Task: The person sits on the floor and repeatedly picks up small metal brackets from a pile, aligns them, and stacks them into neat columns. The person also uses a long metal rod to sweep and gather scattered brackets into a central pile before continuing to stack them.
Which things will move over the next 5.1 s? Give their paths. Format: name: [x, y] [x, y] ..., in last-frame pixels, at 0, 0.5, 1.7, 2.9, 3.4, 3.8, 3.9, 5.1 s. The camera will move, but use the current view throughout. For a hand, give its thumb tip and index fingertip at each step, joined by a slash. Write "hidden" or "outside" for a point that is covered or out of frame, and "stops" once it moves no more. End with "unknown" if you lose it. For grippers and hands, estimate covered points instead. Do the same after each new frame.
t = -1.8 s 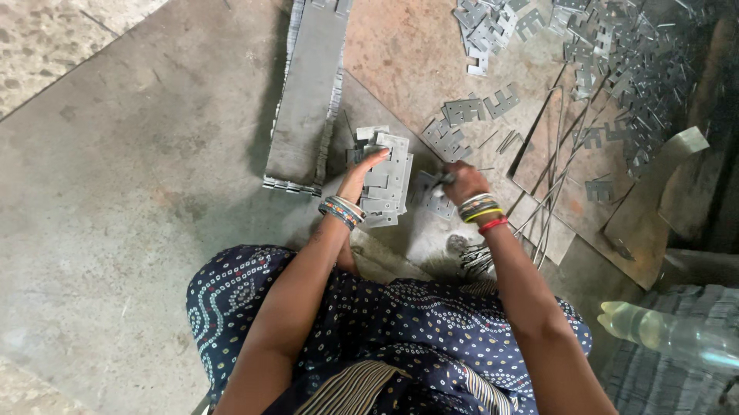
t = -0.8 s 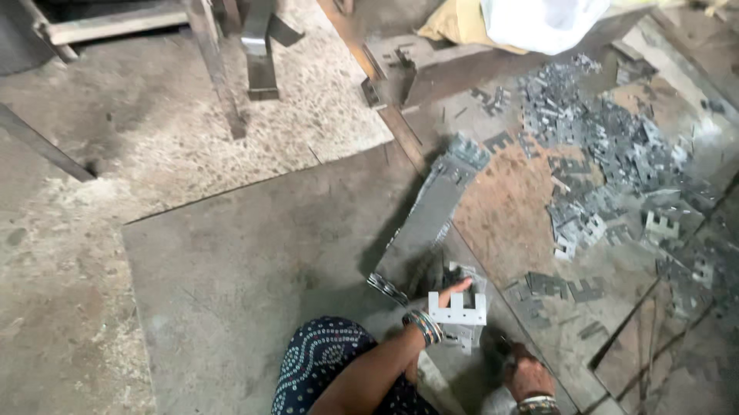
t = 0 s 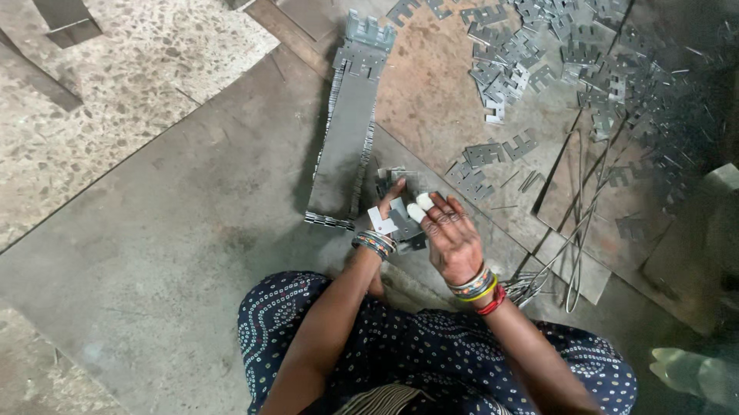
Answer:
stack of E-shaped metal brackets: [398, 210] [401, 205] [408, 199] [373, 189] [345, 186] [357, 177] stops
left hand: [398, 185]/[410, 189] [399, 179]/[408, 181] [418, 191]/[414, 186] [358, 209]/[367, 178] [304, 147]/[325, 157] [305, 138]/[333, 135] [307, 139]/[332, 135] [323, 140]/[341, 137]
right hand: [435, 231]/[419, 212] [427, 217]/[440, 188] [429, 201]/[430, 190] [375, 203]/[394, 161] [368, 206]/[374, 162] [354, 211]/[386, 149] [355, 210]/[390, 147] [350, 206]/[380, 151]

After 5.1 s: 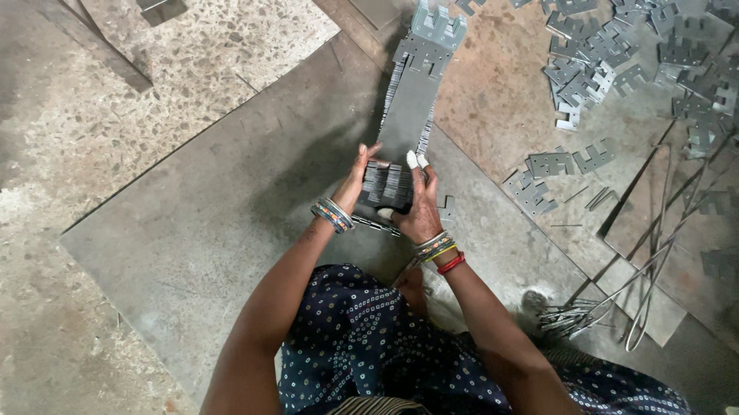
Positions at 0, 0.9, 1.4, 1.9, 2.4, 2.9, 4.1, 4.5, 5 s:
stack of E-shaped metal brackets: [388, 184] [391, 190] [377, 188] [386, 201] [386, 177] [395, 174] [444, 24] [459, 17] [459, 17]
single E-shaped metal bracket: [420, 58] [433, 47] [425, 99] hidden hidden hidden hidden hidden hidden
left hand: [358, 146]/[381, 145] [415, 60]/[430, 45] [405, 108]/[413, 99] [406, 173]/[403, 170] [361, 138]/[382, 149] [376, 146]/[385, 153] [406, 195]/[408, 143] [424, 191]/[426, 139] [446, 229]/[448, 189]
right hand: [383, 213]/[416, 159] [386, 215]/[394, 169] [378, 214]/[391, 168] [383, 212]/[408, 176] [375, 208]/[419, 155] [376, 198]/[420, 148] [435, 64]/[469, 8] [633, 287]/[667, 270] [628, 314]/[636, 318]

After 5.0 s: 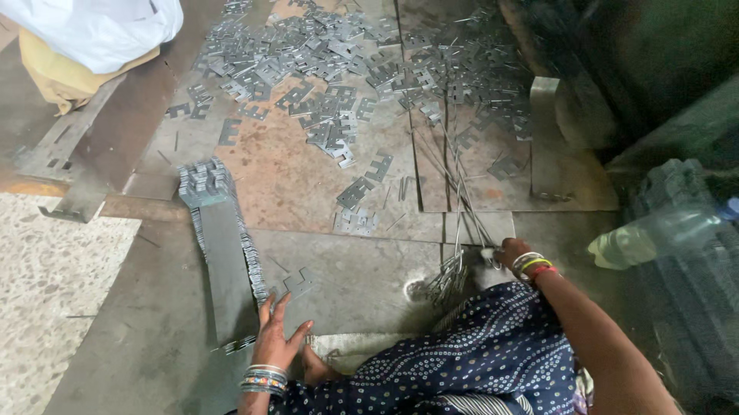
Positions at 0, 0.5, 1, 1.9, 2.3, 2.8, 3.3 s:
long thin metal rod: [460, 196] [475, 194] [463, 167] [369, 70] [339, 98] [410, 205] [365, 168]
left hand: [311, 321]/[287, 291] [306, 298]/[292, 283] [307, 290]/[296, 277] [320, 304]/[309, 285] [320, 300]/[308, 282] [336, 301]/[322, 282] [331, 307]/[319, 288]
right hand: [493, 253]/[501, 250] [466, 255]/[474, 248] [463, 217]/[462, 215] [395, 104]/[393, 92] [376, 124]/[371, 116] [553, 290]/[530, 261] [446, 200]/[436, 184]

